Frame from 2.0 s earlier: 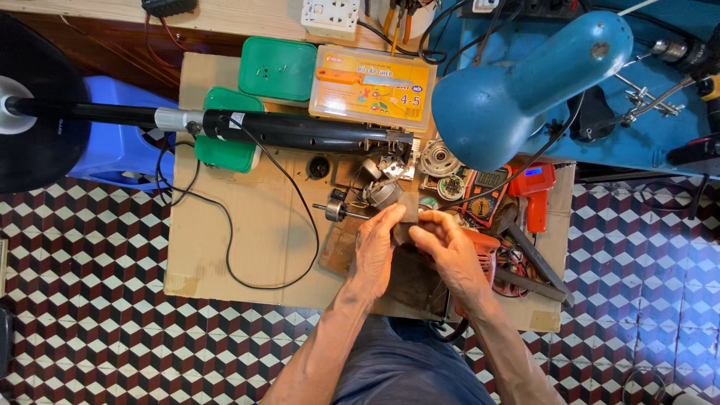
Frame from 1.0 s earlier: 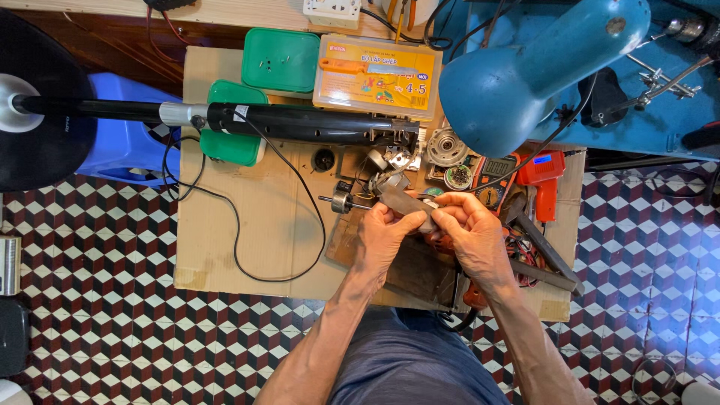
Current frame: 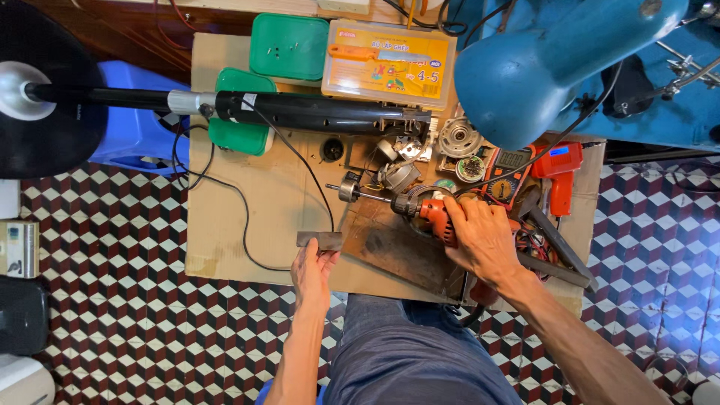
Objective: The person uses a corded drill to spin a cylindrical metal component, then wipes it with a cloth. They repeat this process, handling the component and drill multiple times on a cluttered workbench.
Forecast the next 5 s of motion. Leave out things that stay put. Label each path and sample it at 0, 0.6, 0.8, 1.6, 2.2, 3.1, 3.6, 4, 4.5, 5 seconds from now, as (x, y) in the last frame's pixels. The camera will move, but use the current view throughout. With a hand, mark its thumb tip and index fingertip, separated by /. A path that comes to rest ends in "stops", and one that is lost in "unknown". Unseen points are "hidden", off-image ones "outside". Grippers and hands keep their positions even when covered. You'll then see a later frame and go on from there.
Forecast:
red corded drill: (448, 225) (423, 273) (421, 265) (466, 263) stops
cylindrical metal rotor with shaft: (349, 190) (343, 226) (342, 223) (360, 216) stops
gray-brown sandpaper strip: (319, 241) (316, 266) (342, 259) (474, 261) (463, 248) (445, 233) hidden hidden hidden hidden
crumpled white cloth: hidden (440, 216) (440, 216) (442, 205) (405, 206) (426, 257) (428, 268) (419, 271) (405, 251) (393, 233)
left hand: (312, 241)/(319, 239) (311, 264)/(316, 266) (335, 253)/(339, 258) (449, 206)/(441, 197) (416, 215)/(422, 207) (434, 225)/(428, 205) (435, 238)/(437, 220) (426, 246)/(420, 218) (417, 217)/(416, 208) (411, 219)/(423, 211)
right hand: (450, 251)/(448, 197) (417, 297)/(424, 255) (415, 287)/(423, 246) (485, 258)/(475, 252) (474, 251)/(460, 244) (442, 232)/(450, 216) (444, 233)/(449, 215) (446, 236)/(436, 222) (448, 233)/(447, 202) (442, 243)/(428, 227)

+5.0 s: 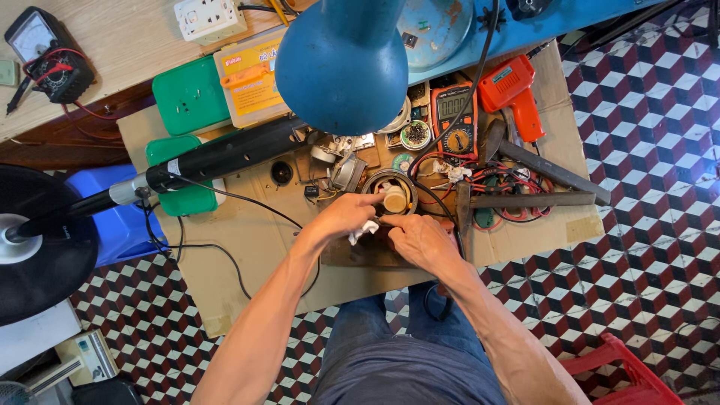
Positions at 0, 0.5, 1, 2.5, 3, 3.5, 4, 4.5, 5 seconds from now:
crumpled white cloth: (363, 232) (358, 245) (367, 246) (393, 185) (376, 175) (374, 172) (383, 153) stops
left hand: (370, 213)/(384, 200) (352, 221)/(364, 196) (367, 219)/(373, 206) (385, 181)/(378, 163) (385, 208)/(382, 208) (395, 201)/(380, 208) (390, 201)/(380, 205) (386, 203)/(379, 200) (364, 215)/(367, 212)
right hand: (397, 229)/(383, 216) (400, 230)/(392, 189) (406, 223)/(392, 183) (412, 208)/(392, 179) (410, 207)/(396, 181) (411, 207)/(396, 181) (412, 208)/(391, 179) (410, 210)/(391, 180) (406, 201)/(397, 194)

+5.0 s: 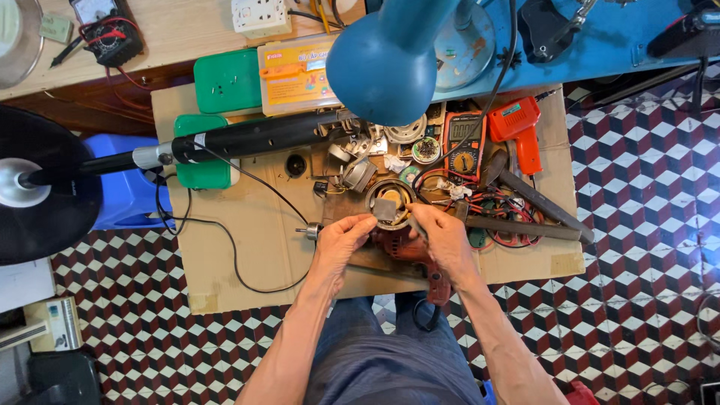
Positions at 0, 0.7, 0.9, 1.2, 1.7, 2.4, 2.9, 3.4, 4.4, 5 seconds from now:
gray-brown sandpaper strip: (416, 225) (373, 232) (372, 239) (366, 239) (368, 236) (365, 230) (367, 228) (368, 223) hidden hidden
crumpled white cloth: (394, 164) (394, 164) (394, 164) (394, 164) (394, 164) (394, 164) (394, 164) (394, 164) (396, 189) (387, 207)
left hand: (372, 222)/(374, 219) (366, 244)/(369, 226) (358, 241)/(369, 237) (350, 244)/(363, 241) (359, 246)/(368, 235) (361, 210)/(369, 220) (362, 209)/(369, 212) (363, 215)/(370, 210) (376, 219)/(385, 208) (358, 232)/(367, 212)
right hand: (414, 214)/(405, 207) (384, 233)/(377, 234) (383, 232)/(379, 229) (381, 232)/(376, 228) (381, 229)/(375, 234) (376, 226)/(370, 225) (379, 223)/(373, 222) (384, 211)/(378, 223) (399, 198)/(402, 194) (391, 234)/(392, 230)

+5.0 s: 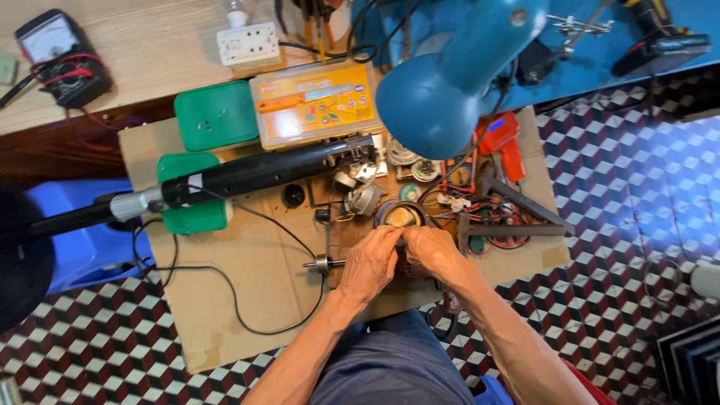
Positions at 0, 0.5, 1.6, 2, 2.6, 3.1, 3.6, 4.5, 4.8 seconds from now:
red corded drill: (433, 278) (433, 278) (433, 278) (433, 278) (433, 278) (433, 278) (433, 278) (444, 258) (446, 260)
cylindrical metal rotor with shaft: (323, 263) (323, 263) (323, 263) (323, 263) (323, 263) hidden hidden (347, 256) (346, 250)
gray-brown sandpaper strip: hidden (437, 241) (381, 153) (386, 157) (388, 160) (385, 183) (340, 248) (330, 278) (329, 270)
crumpled white cloth: (410, 220) (405, 236) stops
left hand: (390, 250)/(397, 228) (390, 241)/(394, 222) (357, 135)/(367, 141) (360, 158)/(371, 147) (364, 154)/(374, 152) (353, 170)/(365, 169) (331, 229)/(342, 231) (324, 266)/(328, 265) (320, 254)/(324, 257)
right hand: (410, 246)/(409, 242) (437, 223)/(430, 200) (409, 157)/(403, 160) (423, 151)/(418, 146) (415, 157)/(412, 147) (408, 188)/(406, 177) (378, 277)/(372, 264) (463, 261)/(476, 262) (461, 261)/(470, 264)

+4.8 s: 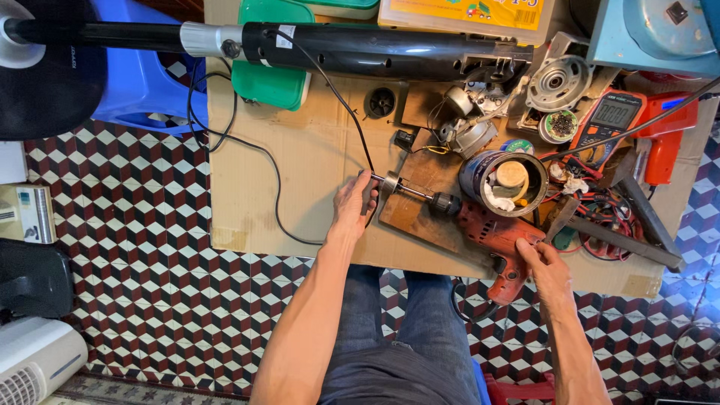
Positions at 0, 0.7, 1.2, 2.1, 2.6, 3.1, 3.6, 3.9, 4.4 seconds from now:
red corded drill: (502, 236) (544, 287) (574, 284) (582, 282) stops
cylindrical metal rotor with shaft: (390, 182) (410, 181) (467, 140) (491, 133) stops
gray-brown sandpaper strip: (369, 195) (384, 194) (433, 149) (454, 136) stops
left hand: (367, 174)/(369, 178) (385, 163)/(394, 169) (442, 115)/(450, 126) (476, 102)/(475, 111) stops
right hand: (522, 244)/(525, 251) (589, 294)/(567, 275) (620, 299)/(590, 272) (627, 294)/(595, 269) stops

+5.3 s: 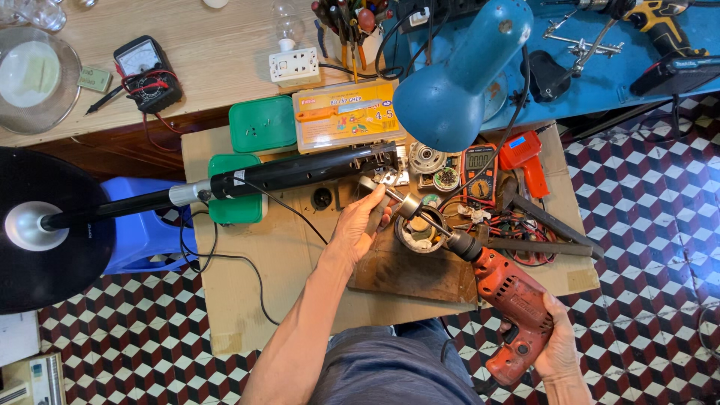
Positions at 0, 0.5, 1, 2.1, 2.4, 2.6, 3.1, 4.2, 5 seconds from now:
cylindrical metal rotor with shaft: (408, 206) (408, 206) (408, 206) (407, 206) (408, 206) (408, 206) (408, 207) (425, 206) (418, 201)
right hand: (549, 296)/(526, 286) (549, 296)/(525, 287) (549, 296)/(524, 286) (546, 296)/(522, 288) (547, 296)/(522, 287) (547, 296)/(523, 288) (548, 296)/(523, 287) (561, 307)/(535, 294) (554, 293)/(527, 283)

